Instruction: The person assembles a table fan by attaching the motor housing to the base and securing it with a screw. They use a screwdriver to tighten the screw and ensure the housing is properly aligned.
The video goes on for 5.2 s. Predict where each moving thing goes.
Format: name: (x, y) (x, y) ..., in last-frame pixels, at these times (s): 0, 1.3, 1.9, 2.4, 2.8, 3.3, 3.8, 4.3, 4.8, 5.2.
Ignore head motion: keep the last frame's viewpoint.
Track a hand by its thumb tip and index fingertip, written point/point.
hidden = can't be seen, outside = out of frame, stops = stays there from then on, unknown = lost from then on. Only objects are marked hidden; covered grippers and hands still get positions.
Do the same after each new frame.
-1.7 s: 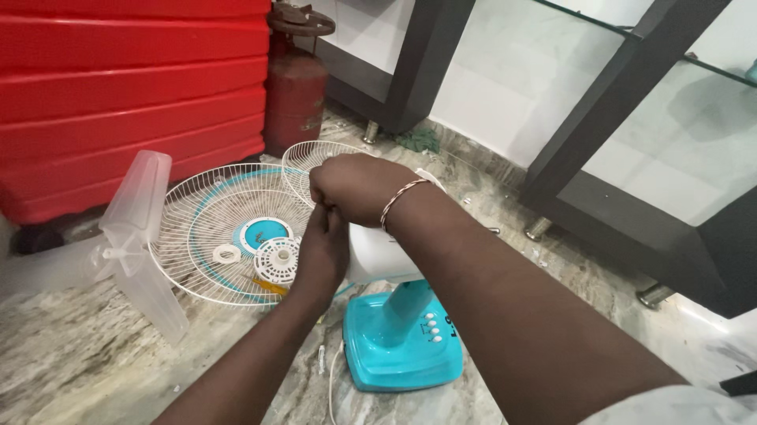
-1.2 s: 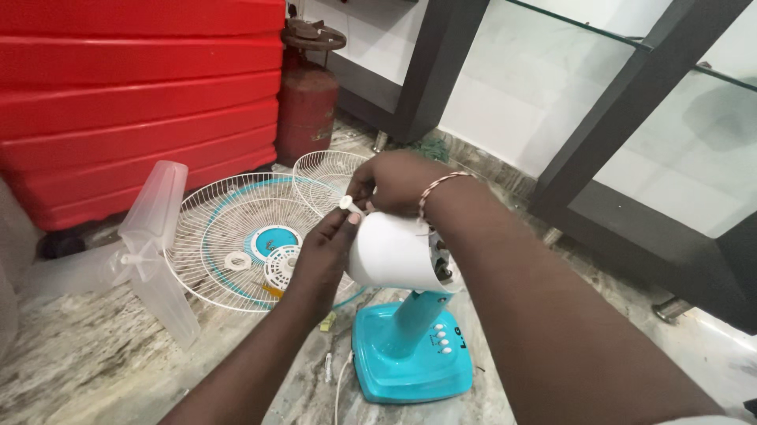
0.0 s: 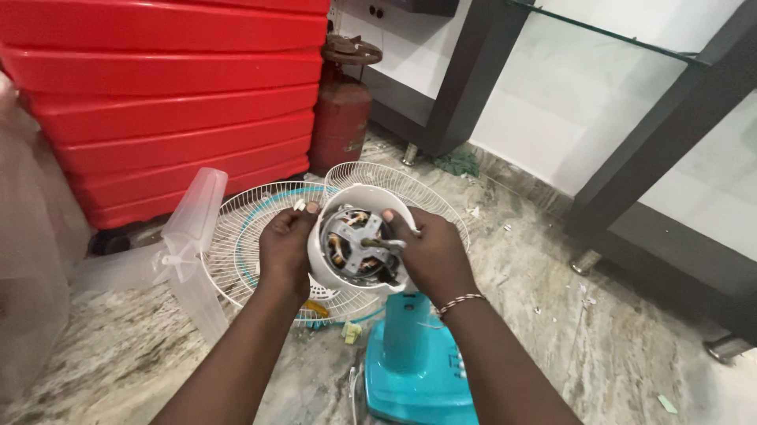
teal table fan body with white motor housing: (384, 283) (400, 295) (399, 294) (399, 298) (395, 290) (403, 295) (401, 300) (407, 305) (402, 309) (407, 312)
left hand: (314, 204)/(318, 216) (353, 219)/(359, 206) (351, 215)/(351, 209) (356, 219)/(350, 213) (343, 214)/(331, 220) (360, 217)/(328, 242) (337, 230)/(358, 215) (358, 230)/(330, 248) (342, 238)/(356, 224) (351, 234)/(332, 250)
right hand: (385, 214)/(391, 218) (391, 235)/(392, 221) (378, 231)/(380, 226) (375, 219)/(379, 219) (380, 220)/(380, 215) (383, 229)/(378, 226) (386, 225)/(377, 228) (380, 229)/(373, 236) stops

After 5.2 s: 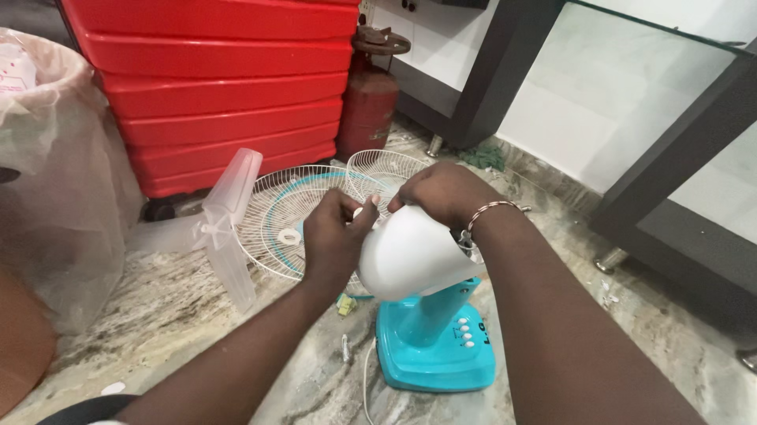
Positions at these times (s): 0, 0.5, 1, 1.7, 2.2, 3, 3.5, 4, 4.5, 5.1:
teal table fan body with white motor housing: (426, 276) (423, 278) (428, 268) (423, 263) (394, 265) (400, 315) (405, 277) (404, 279) (397, 285) (407, 306)
left hand: (376, 202)/(358, 216) (367, 204)/(351, 221) (380, 212)/(363, 211) (387, 226)/(364, 187) (390, 237)/(385, 218) (394, 241)/(382, 217) (403, 245)/(393, 222) (407, 245)/(395, 220) (404, 255)/(385, 226) (422, 260)/(393, 226)
right hand: (406, 198)/(395, 207) (405, 199)/(394, 208) (409, 195)/(402, 203) (410, 192)/(401, 190) (363, 203)/(375, 183) (360, 217)/(372, 203) (369, 220)/(363, 207) (375, 221)/(367, 221) (357, 226)/(369, 195) (373, 212)/(373, 203)

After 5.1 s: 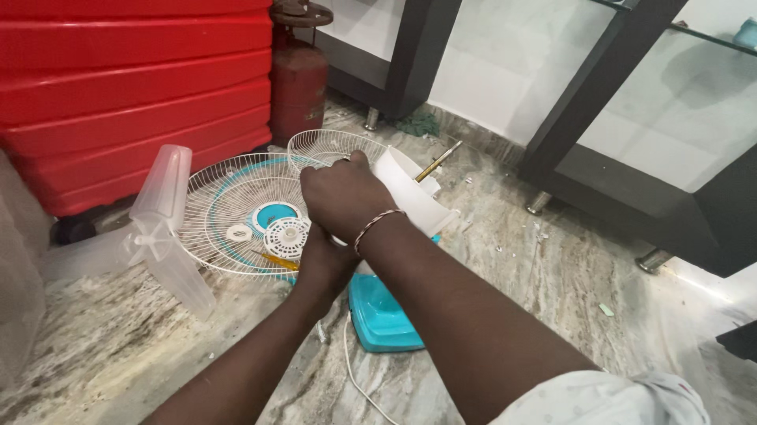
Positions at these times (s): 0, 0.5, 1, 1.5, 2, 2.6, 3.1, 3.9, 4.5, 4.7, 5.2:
teal table fan body with white motor housing: (369, 283) (368, 275) (392, 270) (431, 198) (409, 193) (421, 203) (427, 199) (427, 201) (407, 194) (404, 192) (372, 160)
left hand: (376, 238)/(343, 210) (386, 246)/(348, 199) (406, 245)/(360, 201) (412, 233)/(363, 202) (392, 221)/(368, 178) (428, 249)/(389, 196) (425, 247)/(403, 193) (391, 223)/(395, 206) (357, 182)/(343, 203) (356, 176)/(337, 208) (336, 174)/(336, 160)
right hand: (321, 199)/(320, 190) (321, 199)/(326, 191) (340, 215)/(344, 203) (352, 220)/(362, 207) (375, 226)/(384, 209) (411, 220)/(462, 190) (415, 211)/(468, 186) (409, 213)/(465, 186) (377, 197)/(451, 163) (374, 194)/(446, 162) (342, 160)/(394, 124)

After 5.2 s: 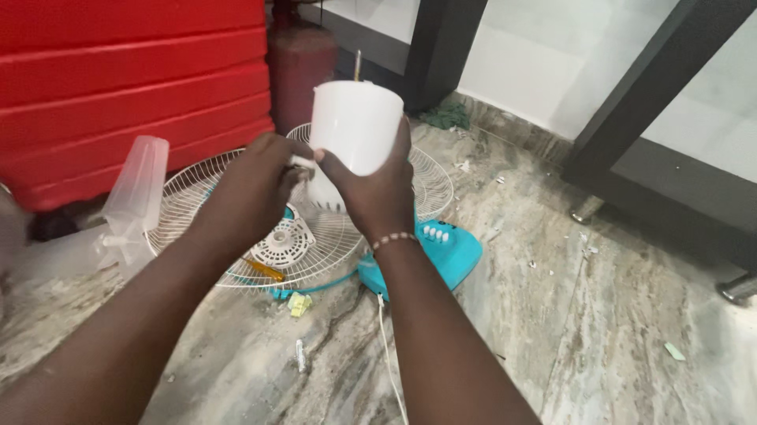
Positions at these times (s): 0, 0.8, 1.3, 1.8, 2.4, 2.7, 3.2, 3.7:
teal table fan body with white motor housing: (358, 153) (326, 191) (329, 205) (407, 252) (404, 290) (403, 303) stops
left hand: (308, 172)/(310, 154) (265, 186)/(255, 192) (253, 213)/(246, 221) (339, 276)/(336, 274) (345, 277)/(350, 260) (329, 264)/(336, 251) (341, 259)/(340, 249) (344, 257)/(337, 251)
right hand: (316, 154)/(392, 107) (344, 161)/(366, 136) (346, 201)/(380, 154) (422, 275)/(417, 228) (442, 331)/(435, 317) (410, 291)/(403, 271) (361, 277)/(369, 226) (363, 282)/(368, 229)

